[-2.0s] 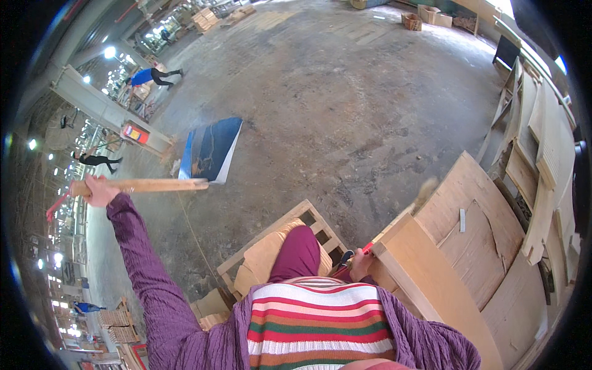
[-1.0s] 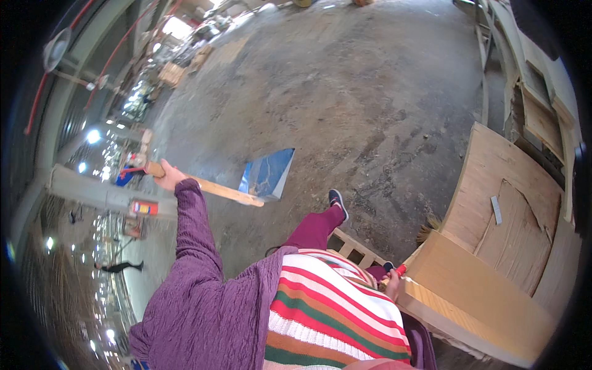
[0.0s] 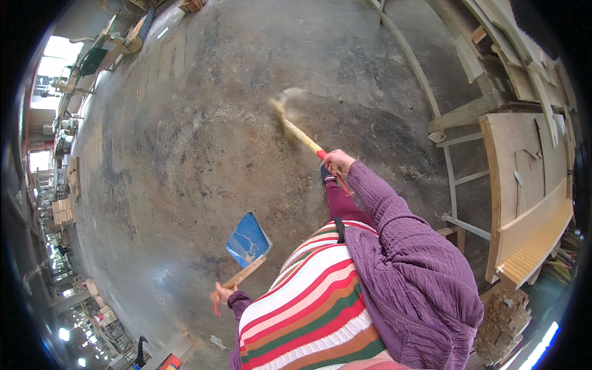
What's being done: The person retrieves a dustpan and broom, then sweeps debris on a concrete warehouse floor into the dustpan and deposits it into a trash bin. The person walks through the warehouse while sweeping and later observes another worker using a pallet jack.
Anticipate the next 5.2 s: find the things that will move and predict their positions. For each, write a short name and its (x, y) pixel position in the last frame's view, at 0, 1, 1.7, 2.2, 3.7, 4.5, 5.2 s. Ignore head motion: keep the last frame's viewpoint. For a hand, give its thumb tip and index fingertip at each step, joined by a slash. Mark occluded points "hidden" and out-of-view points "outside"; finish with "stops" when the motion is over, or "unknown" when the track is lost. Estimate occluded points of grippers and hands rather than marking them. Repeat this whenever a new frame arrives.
blue dustpan with wooden handle: (248, 242) (199, 190) (151, 132) (146, 120) (212, 40) (166, 71) (127, 108)
straw broom with red grip: (298, 132) (189, 90) (197, 53) (173, 31) (182, 72) (127, 81) (120, 72)
left hand: (213, 280)/(214, 290) (159, 219)/(165, 234) (125, 161)/(129, 174) (126, 137)/(131, 146) (220, 28)/(225, 25) (162, 55)/(171, 53) (119, 120)/(123, 120)
right hand: (325, 161)/(325, 158) (217, 98)/(216, 95) (202, 60)/(203, 61) (192, 29)/(193, 26) (183, 58)/(185, 60) (136, 54)/(137, 60) (134, 55)/(134, 55)

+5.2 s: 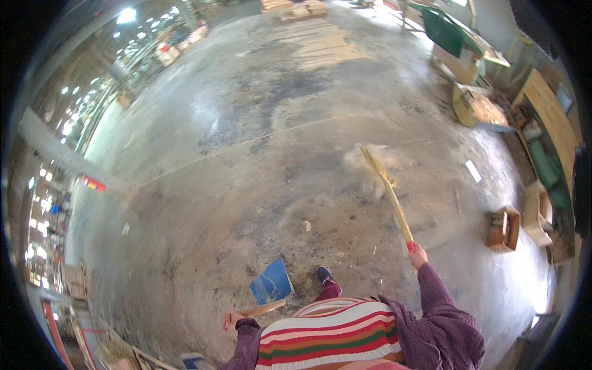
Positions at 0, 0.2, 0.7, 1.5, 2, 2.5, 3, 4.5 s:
blue dustpan with wooden handle: (272, 285) (274, 262) (307, 213) (291, 211) (245, 197) (218, 154) (203, 117) (166, 88)
straw broom with red grip: (391, 195) (426, 244) (420, 217) (386, 173) (315, 105) (298, 71) (242, 55) hidden
left hand: (229, 306)/(229, 313) (234, 268)/(231, 275) (254, 218)/(244, 226) (242, 214)/(237, 223) (214, 209)/(215, 217) (195, 164)/(197, 172) (184, 124)/(185, 130) (154, 92)/(155, 95)
right hand: (409, 249)/(413, 241) (425, 304)/(429, 301) (414, 234)/(413, 235) (416, 214)/(410, 207) (336, 123)/(337, 124) (299, 82)/(300, 82) (251, 62)/(252, 63) (204, 62)/(205, 63)

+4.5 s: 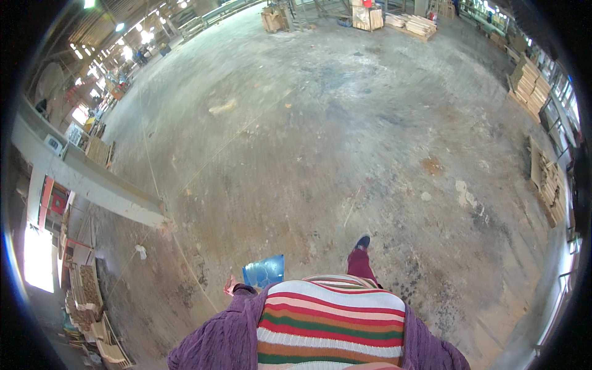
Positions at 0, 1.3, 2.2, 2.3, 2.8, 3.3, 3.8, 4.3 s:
blue dustpan with wooden handle: (264, 273) (280, 75) (287, 47) (285, 41) (283, 33) (278, 31) (273, 26) (271, 27)
straw broom with red grip: hidden hidden (354, 45) (342, 38) (307, 21) (323, 21) (301, 16) (301, 19)
left hand: (223, 271)/(223, 279) (264, 73)/(261, 78) (269, 42)/(269, 46) (269, 36)/(269, 41) (268, 28)/(268, 32) (265, 28)/(266, 31) (263, 21)/(263, 23) (259, 23)/(259, 24)
right hand: (395, 306)/(395, 308) (369, 93)/(368, 94) (352, 47)/(351, 46) (339, 41)/(339, 41) (316, 23)/(316, 24) (321, 24)/(320, 24) (311, 16)/(310, 16) (300, 21)/(300, 21)

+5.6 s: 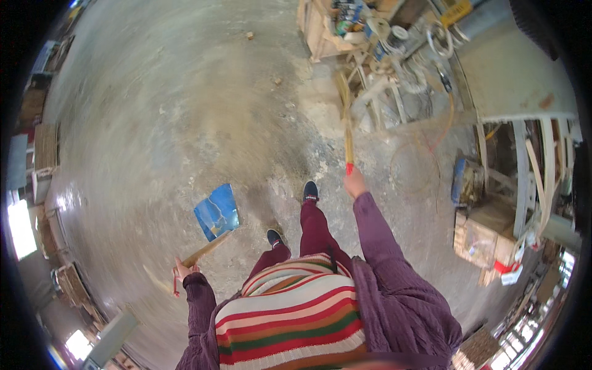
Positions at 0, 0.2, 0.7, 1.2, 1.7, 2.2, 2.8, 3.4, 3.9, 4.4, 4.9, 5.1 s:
blue dustpan with wooden handle: (216, 215) (213, 209) (203, 200) (178, 223) (229, 275) (299, 285) (246, 249) (226, 209) (242, 244) (274, 267) (260, 266) (239, 263)
straw broom with red grip: (348, 128) (316, 103) (265, 67) (210, 161) (222, 222) (196, 122) (235, 73) (231, 86) (180, 121) (240, 274) (159, 189) (155, 113)
left hand: (174, 254)/(179, 264) (172, 257)/(180, 266) (166, 255)/(176, 263) (183, 280)/(194, 285) (248, 320)/(265, 316) (303, 324)/(314, 310) (270, 308)/(282, 295) (234, 270)/(249, 262) (268, 274)/(280, 271) (299, 290)/(306, 285) (277, 295)/(288, 290) (257, 294)/(266, 282)
right hand: (345, 175)/(347, 170) (337, 144)/(333, 140) (283, 93)/(285, 95) (272, 150)/(275, 149) (240, 203)/(238, 201) (227, 133)/(221, 128) (267, 67)/(266, 67) (275, 56)/(273, 56) (208, 102)/(205, 99) (230, 247)/(233, 250) (169, 172)/(170, 172) (163, 113)/(163, 112)

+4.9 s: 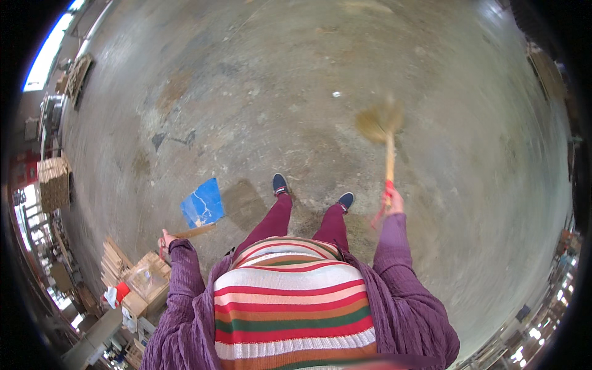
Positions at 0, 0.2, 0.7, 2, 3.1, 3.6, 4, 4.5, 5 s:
blue dustpan with wooden handle: (203, 205) (217, 195) (267, 142) (313, 42) (247, 45) outside outside outside outside
straw broom with red grip: (389, 146) (444, 225) (409, 116) (501, 177) outside outside (517, 97) outside (440, 10)
left hand: (161, 224)/(165, 233) (167, 224)/(179, 230) (202, 168)/(201, 180) (247, 37)/(249, 59) (219, 60)/(221, 74) outside/(244, 1) outside outside outside
right hand: (388, 186)/(387, 185) (433, 233)/(434, 234) (427, 191)/(425, 177) (491, 162)/(492, 164) outside outside (500, 78)/(502, 80) outside (460, 32)/(456, 33)

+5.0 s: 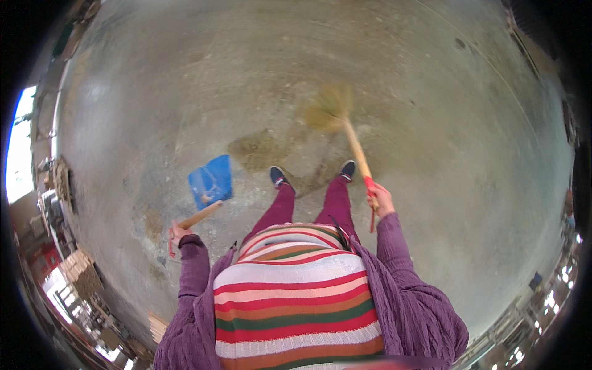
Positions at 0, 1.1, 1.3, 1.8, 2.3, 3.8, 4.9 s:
blue dustpan with wooden handle: (211, 184) (250, 128) (239, 118) (235, 61) (285, 13) outside outside
straw broom with red grip: (352, 139) (229, 61) (212, 60) (384, 16) (499, 127) (495, 86) outside
left hand: (167, 218)/(171, 223) (204, 158)/(207, 168) (194, 150)/(195, 160) (183, 85)/(180, 97) (211, 23)/(208, 40) outside outside
right hand: (371, 187)/(370, 180) (294, 79)/(290, 79) (249, 65)/(244, 65) (394, 45)/(392, 44) (487, 128)/(488, 130) (490, 96)/(489, 99) outside

